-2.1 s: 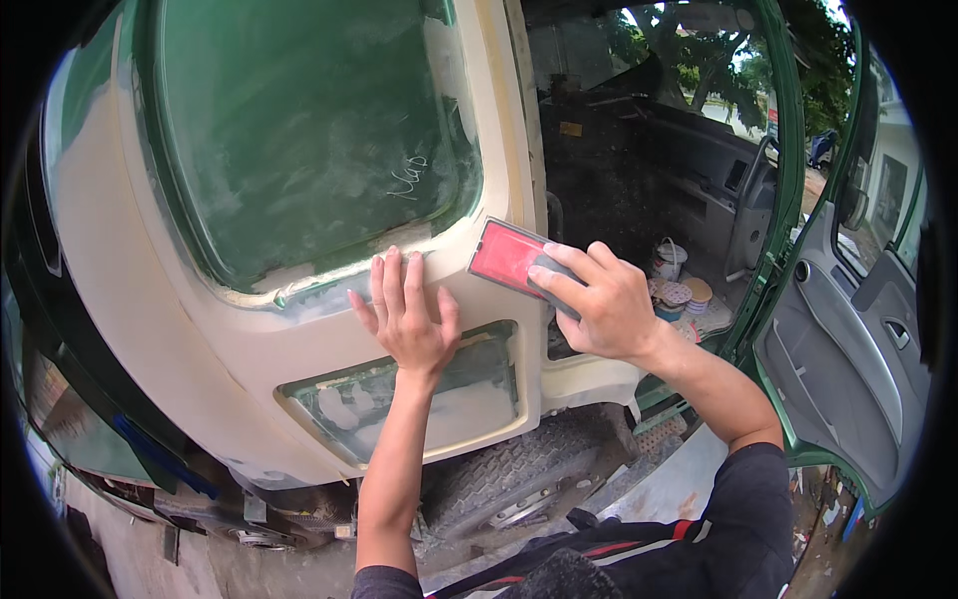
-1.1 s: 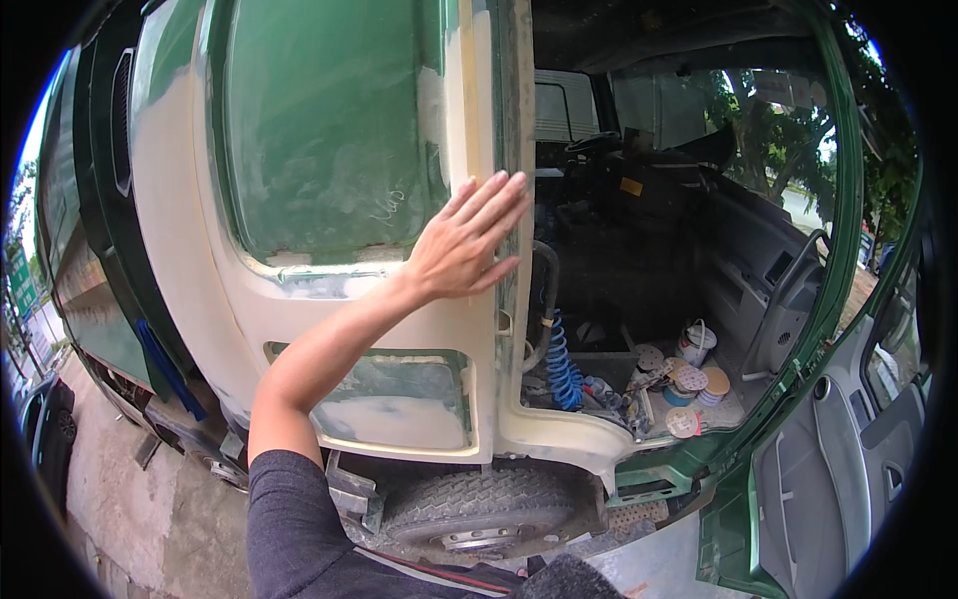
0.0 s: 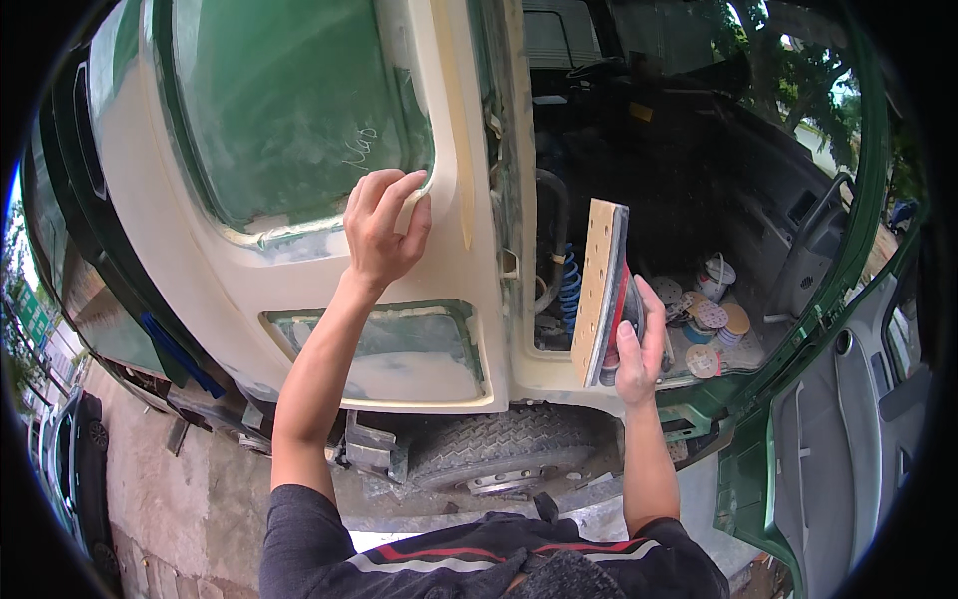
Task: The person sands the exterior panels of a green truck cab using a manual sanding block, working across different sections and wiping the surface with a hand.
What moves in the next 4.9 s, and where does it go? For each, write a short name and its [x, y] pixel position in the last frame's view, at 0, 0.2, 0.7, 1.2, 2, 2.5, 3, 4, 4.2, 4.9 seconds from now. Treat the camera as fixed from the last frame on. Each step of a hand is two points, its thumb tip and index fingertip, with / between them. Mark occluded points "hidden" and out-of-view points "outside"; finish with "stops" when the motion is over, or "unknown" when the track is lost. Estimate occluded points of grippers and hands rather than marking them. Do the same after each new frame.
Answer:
red and black sanding block: [608, 295] [572, 180] [527, 91] [527, 66] outside [529, 12] outside outside outside [506, 6]
left hand: [423, 204]/[424, 177] [405, 203]/[405, 183] [366, 227]/[365, 218] [360, 255]/[353, 223] [365, 256]/[356, 223] unknown
right hand: [625, 327]/[634, 282] [581, 208]/[603, 156] [530, 105]/[553, 65] [530, 71]/[549, 32] outside [532, 6]/outside outside outside outside [510, 9]/outside

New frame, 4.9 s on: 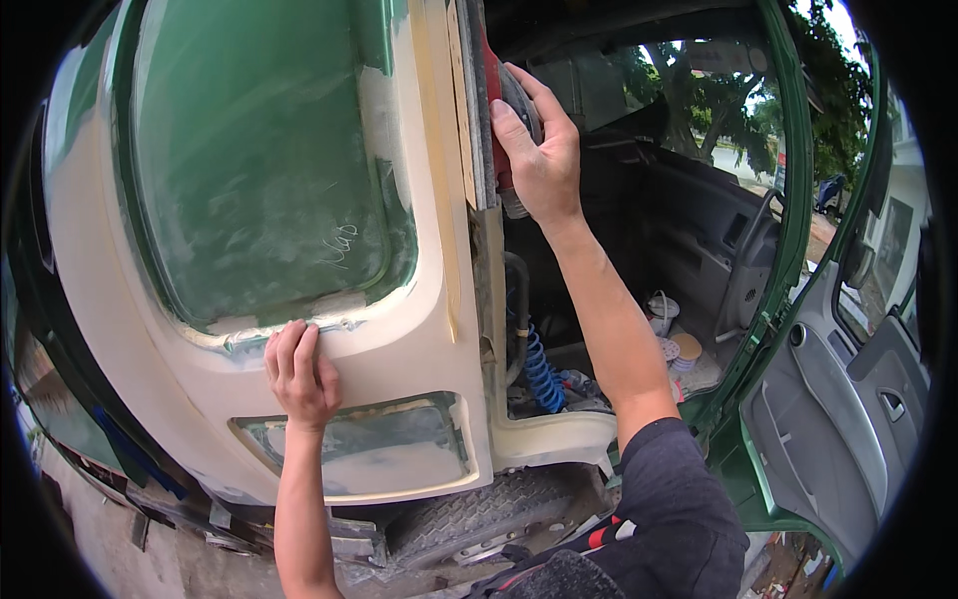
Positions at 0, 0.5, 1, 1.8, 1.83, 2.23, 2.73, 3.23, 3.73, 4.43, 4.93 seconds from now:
red and black sanding block: [486, 97] [497, 90] [492, 84] [494, 104] [494, 73] [504, 56] [501, 81] [504, 105] [509, 170] [516, 264] [512, 284]
right hand: [496, 103]/[504, 70] [506, 81]/[511, 52] [501, 80]/[509, 50] [502, 85]/[510, 53] [504, 67]/[510, 40] [511, 54]/[516, 30] [511, 82]/[517, 51] [510, 106]/[520, 74] [516, 179]/[530, 136] [522, 281]/[540, 231] [516, 306]/[535, 256]

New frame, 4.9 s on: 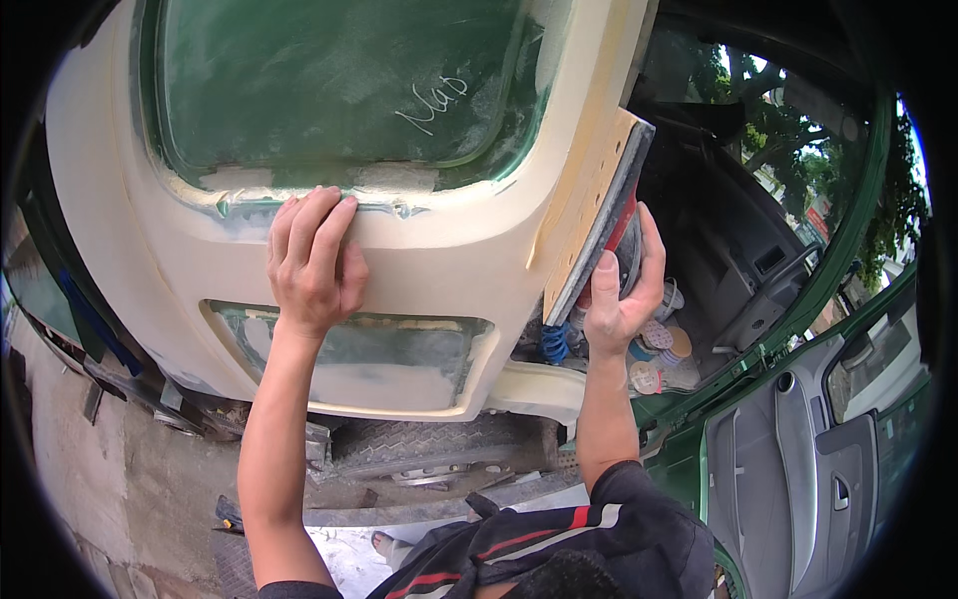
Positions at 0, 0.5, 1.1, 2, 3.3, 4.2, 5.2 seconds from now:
red and black sanding block: [605, 222] [556, 270] [525, 310] [576, 237] [576, 268] [530, 269] [545, 308]
left hand: [345, 242]/[348, 199] [330, 242]/[332, 200] [312, 243]/[313, 198] [327, 240]/[329, 198] [335, 234]/[337, 191] [314, 241]/[312, 196] [311, 241]/[308, 196]
right hand: [605, 248]/[636, 202] [545, 309]/[584, 268] [520, 345]/[551, 311] [575, 269]/[597, 221] [579, 293]/[600, 252] [532, 310]/[560, 269] [538, 328]/[569, 289]

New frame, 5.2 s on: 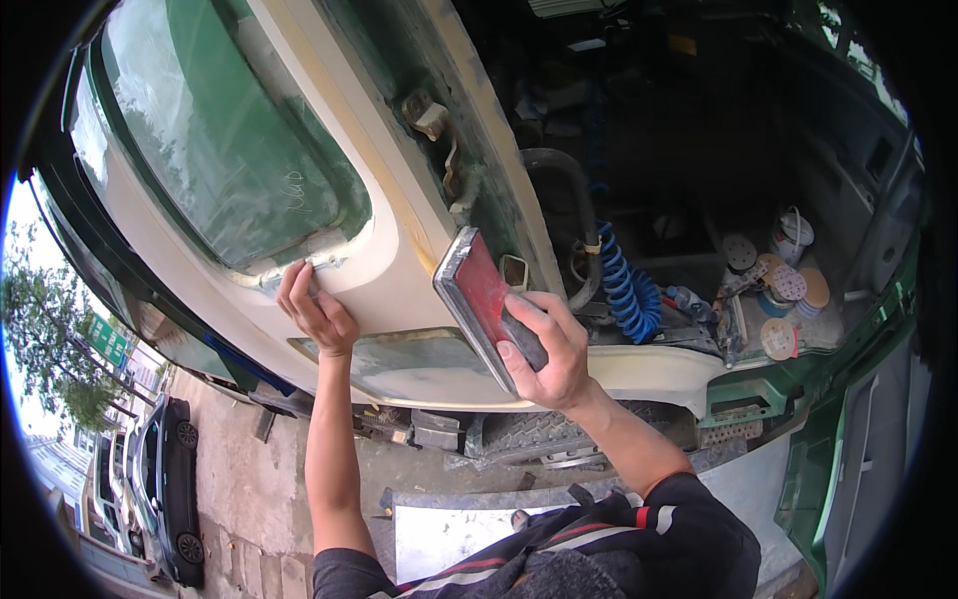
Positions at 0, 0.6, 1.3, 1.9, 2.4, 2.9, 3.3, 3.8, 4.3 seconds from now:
red and black sanding block: [488, 311] [466, 270] [412, 168] [333, 4] outside outside outside outside outside
left hand: [323, 290]/[306, 262] [324, 291]/[308, 261] [331, 288]/[315, 260] [333, 288]/[318, 261] stops
right hand: [497, 330]/[503, 288] [479, 288]/[479, 229] [439, 201]/[436, 128] [340, 5]/outside outside outside outside outside outside

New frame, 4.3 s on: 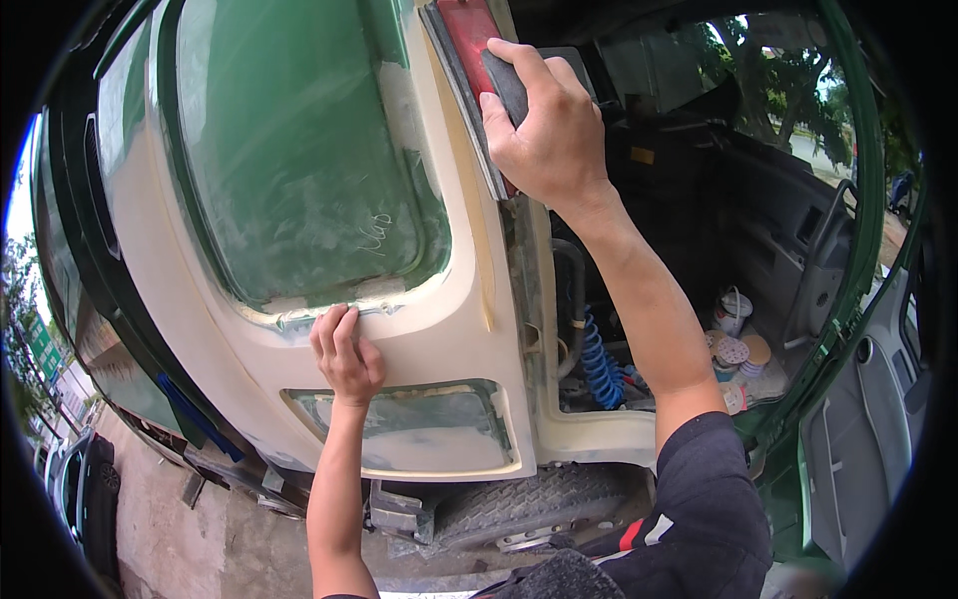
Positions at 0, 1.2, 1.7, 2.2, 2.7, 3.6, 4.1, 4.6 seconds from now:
red and black sanding block: [482, 82] [497, 164] [504, 206] [508, 255] [548, 472] [582, 516] [577, 552] [575, 439]
right hand: [491, 84]/[495, 37] [507, 173]/[515, 115] [511, 214]/[518, 159] [519, 276]/[531, 223] [554, 484]/[569, 457] [591, 525]/[595, 495] [581, 558]/[581, 529] [586, 457]/[590, 422]

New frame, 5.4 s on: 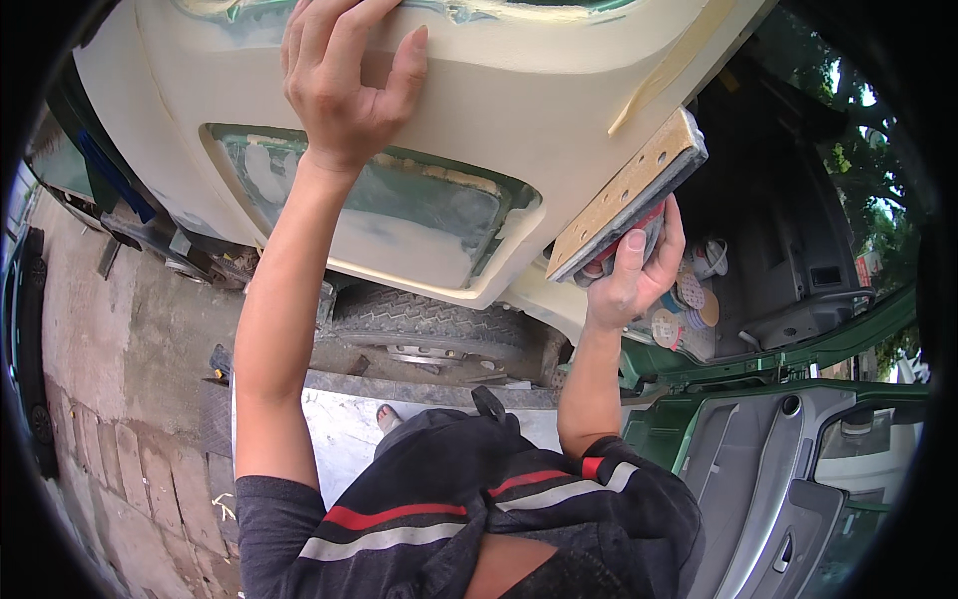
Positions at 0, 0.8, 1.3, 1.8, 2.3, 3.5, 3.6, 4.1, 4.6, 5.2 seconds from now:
red and black sanding block: [632, 201] [629, 192] [576, 214] [580, 186] [568, 166] [537, 260] [528, 217] [518, 271] [525, 235] [550, 257]
left hand: [410, 27]/outside [375, 32]/outside [350, 41]/outside [332, 43]/outside [325, 43]/outside [319, 38]/outside [330, 37]/outside [324, 36]/outside [332, 44]/outside [363, 37]/outside
right hand: [634, 232]/[662, 192] [609, 235]/[647, 198] [560, 247]/[608, 213] [557, 225]/[617, 190] [543, 233]/[612, 195] [515, 280]/[557, 251] [517, 267]/[560, 235] [507, 298]/[542, 275] [519, 269]/[553, 241] [549, 283]/[575, 253]

